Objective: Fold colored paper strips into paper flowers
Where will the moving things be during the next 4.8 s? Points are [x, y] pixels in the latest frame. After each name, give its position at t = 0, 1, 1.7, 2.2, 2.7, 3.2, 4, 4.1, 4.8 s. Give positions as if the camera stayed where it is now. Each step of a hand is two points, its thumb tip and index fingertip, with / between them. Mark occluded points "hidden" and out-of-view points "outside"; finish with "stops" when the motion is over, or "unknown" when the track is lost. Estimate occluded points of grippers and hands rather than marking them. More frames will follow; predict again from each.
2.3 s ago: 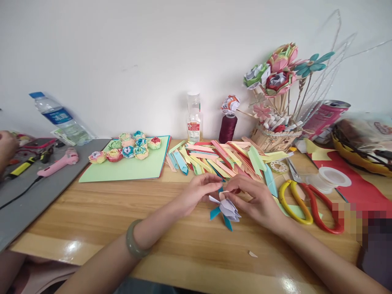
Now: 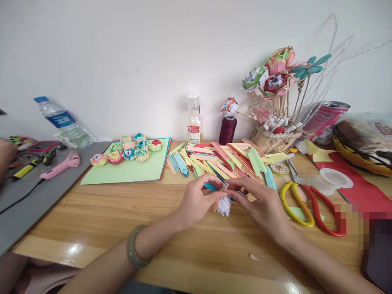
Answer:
white, peach and teal paper flower: [223, 200] [223, 199] [223, 200] [224, 204] [223, 205] [226, 210] [224, 206] stops
left hand: [228, 193]/[221, 186] [227, 193]/[221, 187] [226, 193]/[222, 188] [230, 198]/[219, 194] [230, 199]/[220, 195] [227, 200]/[224, 195] [229, 195]/[222, 191] [228, 195]/[222, 191] [221, 195]/[218, 192]
right hand: [229, 190]/[225, 186] [230, 190]/[232, 191] [229, 191]/[233, 192] [229, 195]/[235, 199] [227, 194]/[231, 200] [224, 197]/[228, 196] [223, 193]/[228, 194] [223, 193]/[228, 195] [223, 194]/[227, 198]

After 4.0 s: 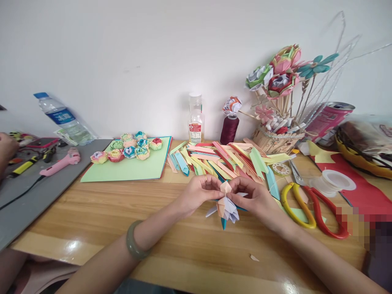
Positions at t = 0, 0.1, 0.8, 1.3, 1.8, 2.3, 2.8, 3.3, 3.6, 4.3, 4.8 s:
white, peach and teal paper flower: [225, 206] [226, 206] [224, 206] [223, 208] [223, 211] [220, 210] [223, 205] [223, 197] [223, 191] [222, 188] [220, 198]
left hand: [230, 195]/[223, 191] [229, 195]/[223, 191] [222, 195]/[219, 192] [220, 191]/[219, 195] [226, 197]/[218, 194] [224, 195]/[214, 195] [221, 190]/[216, 189] [217, 186]/[214, 187] [215, 183]/[212, 184] [217, 178]/[210, 175] [223, 187]/[223, 184]
right hand: [224, 193]/[229, 194] [224, 193]/[229, 195] [224, 194]/[228, 198] [228, 195]/[224, 197] [226, 198]/[226, 202] [224, 199]/[222, 201] [229, 195]/[223, 194] [234, 199]/[226, 200] [232, 200]/[224, 201] [236, 178]/[234, 170] [220, 190]/[223, 192]

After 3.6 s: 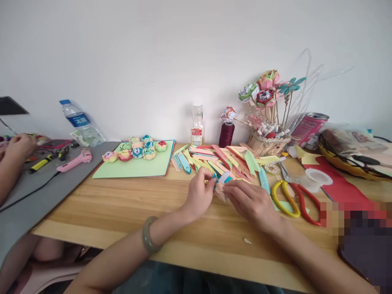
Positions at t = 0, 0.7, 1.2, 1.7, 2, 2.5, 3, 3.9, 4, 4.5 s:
white, peach and teal paper flower: [221, 187] [221, 184] [219, 194] [218, 195] [219, 196] [220, 198] [221, 200] stops
left hand: [214, 181]/[212, 182] [216, 175]/[210, 174] [221, 185]/[221, 183] [220, 184]/[222, 183] [220, 185]/[223, 181] [221, 184]/[218, 184] [223, 186]/[221, 184] [220, 190]/[217, 186] [220, 192]/[216, 187] [221, 194]/[215, 187]
right hand: [229, 194]/[222, 195] [232, 175]/[230, 169] [219, 186]/[221, 189] [218, 187]/[223, 191] [218, 187]/[222, 189] [219, 187]/[222, 190] [220, 188]/[226, 189] [217, 191]/[220, 188] stops

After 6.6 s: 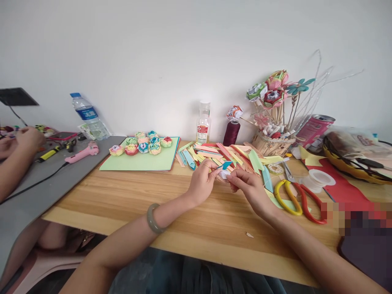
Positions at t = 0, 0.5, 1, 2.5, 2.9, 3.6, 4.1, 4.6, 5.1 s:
white, peach and teal paper flower: [224, 171] [223, 170] [224, 171] [228, 179] [228, 181] [227, 181] [231, 175] [231, 177] [232, 181]
left hand: [219, 169]/[218, 172] [218, 167]/[216, 169] [217, 163]/[213, 163] [224, 177]/[225, 172] [225, 178]/[225, 175] [227, 181]/[225, 168] [228, 185]/[224, 177] [229, 193]/[239, 186] [230, 185]/[239, 185]
right hand: [226, 176]/[231, 187] [227, 175]/[228, 186] [249, 166]/[246, 171] [230, 179]/[231, 177] [231, 181]/[232, 179] [235, 180]/[235, 185] [244, 193]/[239, 198] [246, 194]/[238, 198] [240, 190]/[235, 193]

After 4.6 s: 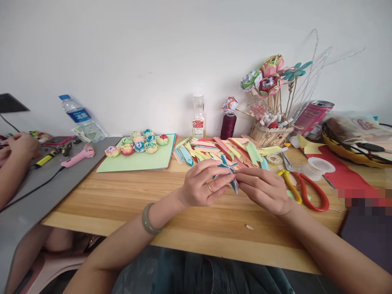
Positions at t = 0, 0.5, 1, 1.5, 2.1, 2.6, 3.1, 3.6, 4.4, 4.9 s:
white, peach and teal paper flower: [228, 171] [229, 174] [228, 177] stops
left hand: [226, 187]/[236, 179] [227, 179]/[235, 178] [225, 179]/[233, 178] [226, 178]/[233, 174] [224, 177]/[231, 175] [224, 176]/[228, 174] [225, 176]/[223, 173] [226, 177]/[227, 173] stops
right hand: [243, 187]/[236, 192] [238, 183]/[233, 186] [238, 178]/[236, 185] [237, 177]/[236, 184] [236, 176]/[234, 181] [233, 175]/[234, 180] [230, 174]/[234, 178] [230, 176]/[233, 179] stops

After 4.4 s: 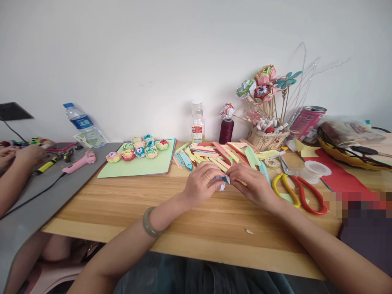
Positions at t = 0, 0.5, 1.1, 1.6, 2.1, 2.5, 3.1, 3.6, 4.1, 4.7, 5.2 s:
white, peach and teal paper flower: [223, 182] [224, 183] [223, 196] [223, 191] [221, 192] [219, 190] [225, 193] [212, 195] [217, 184] [225, 188] [240, 191]
left hand: [225, 181]/[225, 178] [225, 183]/[225, 180] [226, 189]/[222, 183] [224, 184]/[220, 181] [220, 185]/[218, 181] [221, 184]/[218, 178] [216, 180]/[214, 176] [218, 172]/[217, 172] [226, 191]/[224, 174] [224, 192]/[231, 182] [226, 164]/[225, 167]
right hand: [230, 180]/[230, 184] [231, 181]/[229, 185] [225, 186]/[230, 186] [224, 184]/[225, 181] [220, 188]/[222, 183] [222, 186]/[222, 181] [225, 181]/[224, 180] [218, 189]/[219, 191] [237, 173]/[239, 181] [289, 164]/[285, 165] [278, 163]/[276, 165]

